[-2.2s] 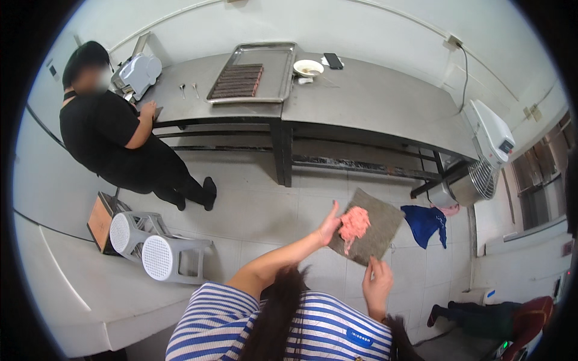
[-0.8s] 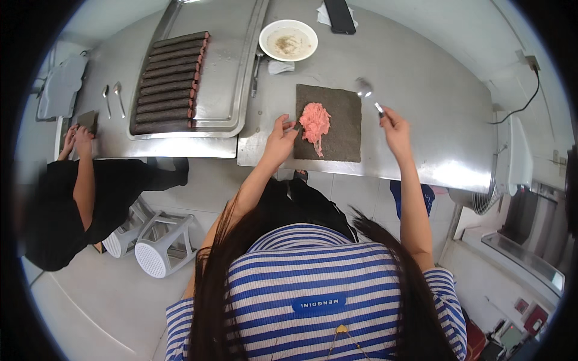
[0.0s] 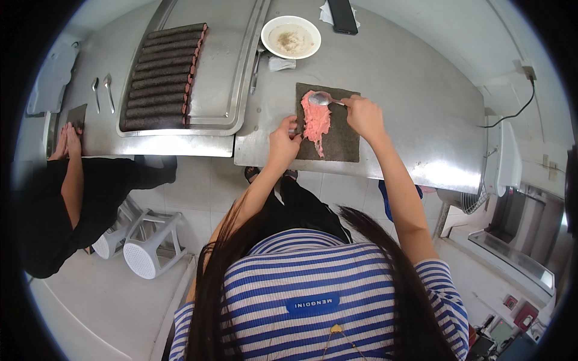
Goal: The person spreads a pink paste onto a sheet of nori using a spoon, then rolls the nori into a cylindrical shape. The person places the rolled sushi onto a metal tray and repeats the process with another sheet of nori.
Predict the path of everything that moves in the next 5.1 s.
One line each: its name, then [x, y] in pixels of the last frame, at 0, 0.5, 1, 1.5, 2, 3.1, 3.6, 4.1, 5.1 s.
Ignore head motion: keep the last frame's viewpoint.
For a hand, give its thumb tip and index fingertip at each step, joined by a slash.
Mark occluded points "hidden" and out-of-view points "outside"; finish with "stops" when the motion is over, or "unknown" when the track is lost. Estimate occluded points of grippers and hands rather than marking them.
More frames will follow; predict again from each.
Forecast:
metal spoon: [327, 99] [323, 99] [334, 117] [332, 96] [317, 101] [314, 88] [322, 85] [322, 118] [329, 120]
left hand: [299, 136]/[294, 117] [295, 121]/[293, 108] [291, 128]/[294, 111] [293, 130]/[297, 111] [295, 131]/[295, 107] [298, 133]/[295, 111] [297, 132]/[294, 110] stops
right hand: [353, 109]/[343, 101] [346, 108]/[339, 102] [359, 121]/[351, 116] [356, 108]/[348, 99] [340, 109]/[336, 103] [333, 96]/[335, 96] [339, 92]/[341, 91] [347, 127]/[334, 119] [354, 133]/[342, 122]

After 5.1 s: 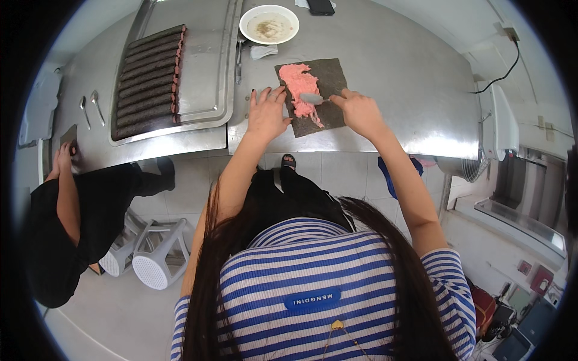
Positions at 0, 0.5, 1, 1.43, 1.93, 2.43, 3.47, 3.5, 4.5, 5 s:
metal spoon: [319, 99] [324, 122] [316, 124] [330, 106] [308, 108] [316, 82] [305, 69] [306, 68] [318, 67] [315, 85]
right hand: [346, 109]/[332, 100] [348, 131]/[338, 122] [338, 131]/[330, 122] [358, 112]/[345, 105] [336, 117]/[320, 110] [338, 97]/[328, 87] [330, 71]/[315, 69] [331, 70]/[316, 68] [341, 71]/[329, 68] [341, 93]/[326, 88]

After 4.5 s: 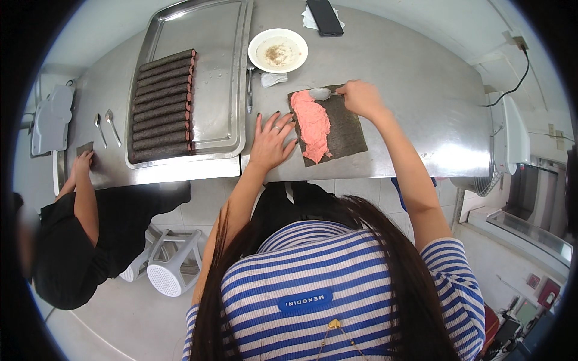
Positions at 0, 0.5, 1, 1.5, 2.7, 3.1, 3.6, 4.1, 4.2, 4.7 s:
metal spoon: [328, 93] [325, 111] [323, 130] [324, 130] [319, 152] [330, 159] [324, 153] [321, 112] [317, 120] [336, 120]
left hand: [294, 141]/[293, 123] [294, 141]/[293, 124] [294, 141]/[293, 123] [293, 141]/[294, 124] [292, 143]/[293, 122] [294, 145]/[293, 122] [295, 155]/[293, 121] unknown
right hand: [350, 97]/[339, 93] [350, 119]/[336, 114] [351, 139]/[335, 132] [347, 137]/[335, 129] [341, 159]/[333, 152] [350, 163]/[342, 155] [345, 159]/[340, 150] [342, 124]/[334, 117] [342, 127]/[330, 121] [358, 132]/[345, 124]

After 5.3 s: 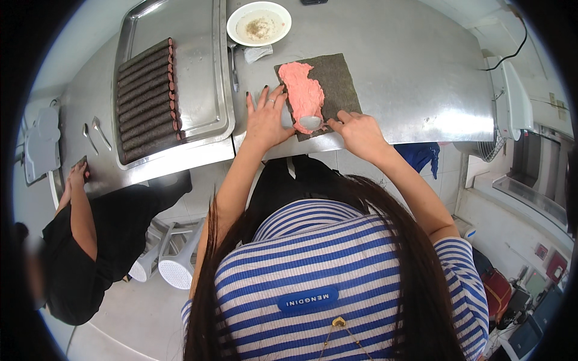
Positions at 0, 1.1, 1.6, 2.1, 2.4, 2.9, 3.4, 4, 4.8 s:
metal spoon: [320, 124] [318, 108] [319, 132] [338, 123] [334, 112] [325, 115] [312, 118] [321, 96] [320, 120]
right hand: [344, 131]/[333, 122] [343, 119]/[334, 109] [339, 143]/[336, 135] [363, 132]/[351, 123] [357, 122]/[345, 112] [353, 123]/[337, 116] [341, 123]/[326, 118] [349, 99]/[334, 95] [344, 119]/[330, 114]

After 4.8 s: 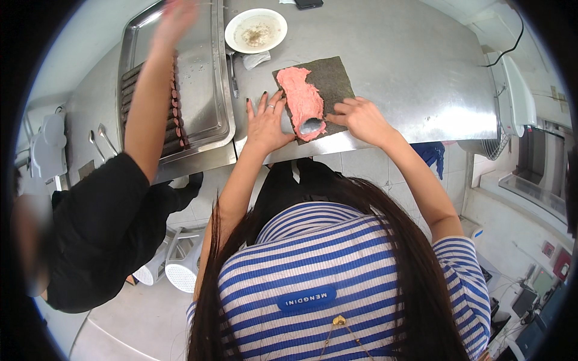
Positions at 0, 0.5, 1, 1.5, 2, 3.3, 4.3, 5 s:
metal spoon: [320, 123] [308, 77] [302, 73] [318, 60] [302, 66] [322, 129] [312, 112] [308, 121]
right hand: [343, 121]/[329, 117] [333, 82]/[320, 77] [326, 72]/[313, 68] [342, 65]/[330, 62] [324, 74]/[313, 70] [348, 129]/[336, 124] [331, 117]/[326, 110] [329, 124]/[323, 116]

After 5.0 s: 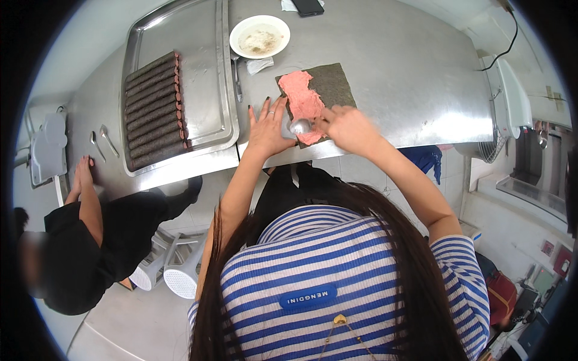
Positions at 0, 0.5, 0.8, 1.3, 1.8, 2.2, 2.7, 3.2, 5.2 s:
metal spoon: [309, 125] [310, 119] [319, 131] [339, 130] [336, 135] [328, 129] [311, 82] [318, 100] [333, 118]
right hand: [330, 128]/[324, 120] [327, 121]/[327, 117] [344, 135]/[333, 127] [359, 134]/[352, 129] [359, 142]/[348, 135] [352, 132]/[340, 125] [335, 90]/[322, 85] [343, 103]/[331, 98] [363, 135]/[354, 128]

